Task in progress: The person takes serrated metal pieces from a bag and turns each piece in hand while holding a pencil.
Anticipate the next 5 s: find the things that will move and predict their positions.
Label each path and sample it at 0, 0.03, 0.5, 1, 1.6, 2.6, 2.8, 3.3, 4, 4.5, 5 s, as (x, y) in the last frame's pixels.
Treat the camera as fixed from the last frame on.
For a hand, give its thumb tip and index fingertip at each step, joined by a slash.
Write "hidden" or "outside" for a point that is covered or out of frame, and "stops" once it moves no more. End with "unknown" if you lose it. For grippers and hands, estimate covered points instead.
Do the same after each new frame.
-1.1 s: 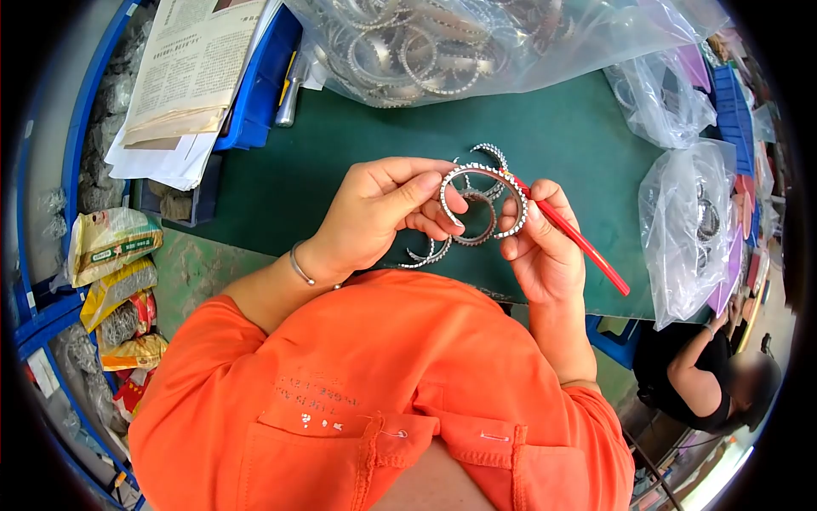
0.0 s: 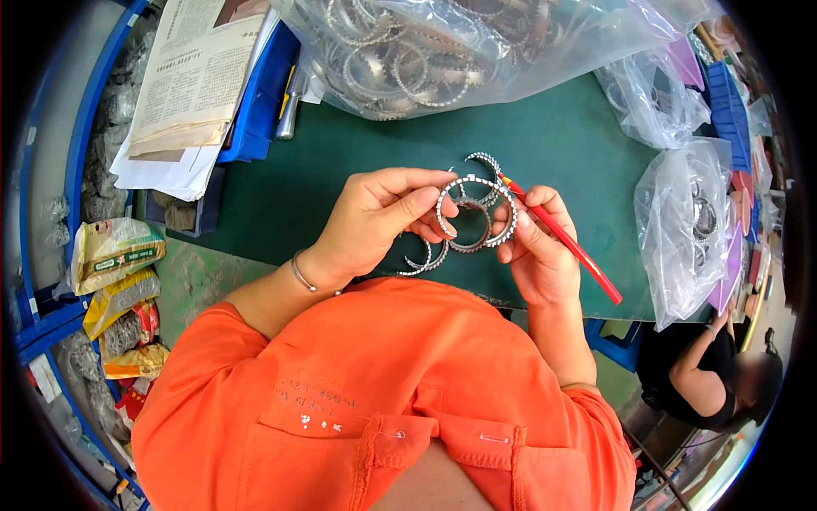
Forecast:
red pencil: (564, 239) (564, 239) (561, 239) (670, 198) (716, 88) (581, 225) (570, 218) (519, 214) (547, 235) (530, 236) (551, 251)
serrated metal cuff: (476, 211) (476, 211) (475, 212) (609, 129) hidden hidden hidden hidden hidden hidden hidden
serrated metal cuff: (476, 178) (476, 178) (476, 178) (476, 178) (476, 178) (505, 187) (491, 181) (468, 176) (504, 185) (470, 205) (474, 201)
serrated metal cuff: (466, 226) (466, 226) (466, 226) (466, 226) (466, 226) (496, 202) (475, 179) (466, 206) stops
serrated metal cuff: (408, 253) (408, 253) (408, 253) (408, 253) (399, 250) (440, 245) (449, 232) (455, 210) (449, 236) stops
left hand: (429, 189)/(452, 176) (429, 189)/(452, 176) (429, 190)/(451, 180) (428, 210)/(440, 185) (399, 260)/(405, 207) (435, 220)/(441, 180) (443, 225)/(445, 172) (431, 204)/(443, 182) (439, 227)/(447, 199) (452, 207)/(457, 180) (436, 185)/(448, 172)
right hand: (522, 212)/(529, 197) (522, 212)/(528, 197) (518, 210)/(524, 197) (636, 143)/(651, 134) (682, 12)/(686, 14) (526, 187)/(549, 173) (520, 190)/(539, 180) (493, 179)/(511, 174) (529, 179)/(544, 182) (493, 197)/(507, 191) (500, 229)/(531, 200)

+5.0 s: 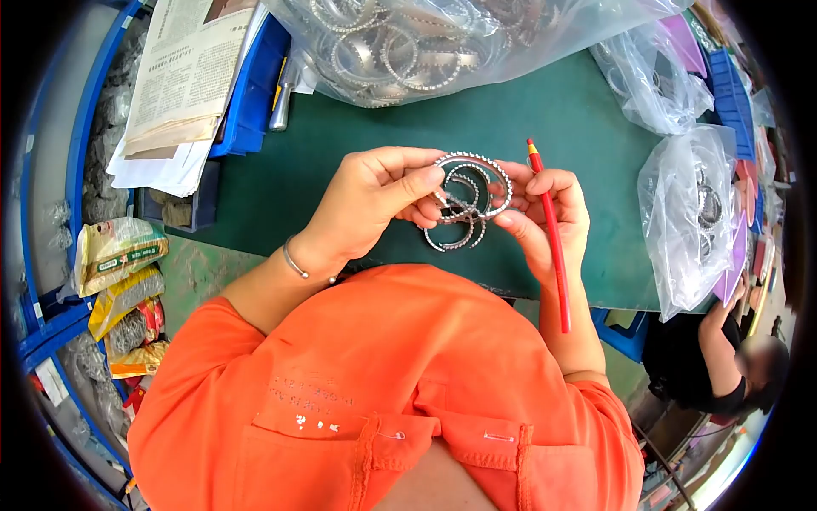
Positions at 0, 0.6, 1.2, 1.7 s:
red pencil: (553, 236) (542, 244) (537, 240) (545, 239)
serrated metal cuff: (472, 185) (478, 195) (473, 189) (473, 213)
left hand: (431, 170)/(445, 157) (436, 185)/(447, 160) (441, 190)/(449, 157) (435, 172)/(461, 181)
right hand: (500, 214)/(531, 184) (501, 221)/(511, 207) (489, 225)/(514, 193) (504, 209)/(537, 184)

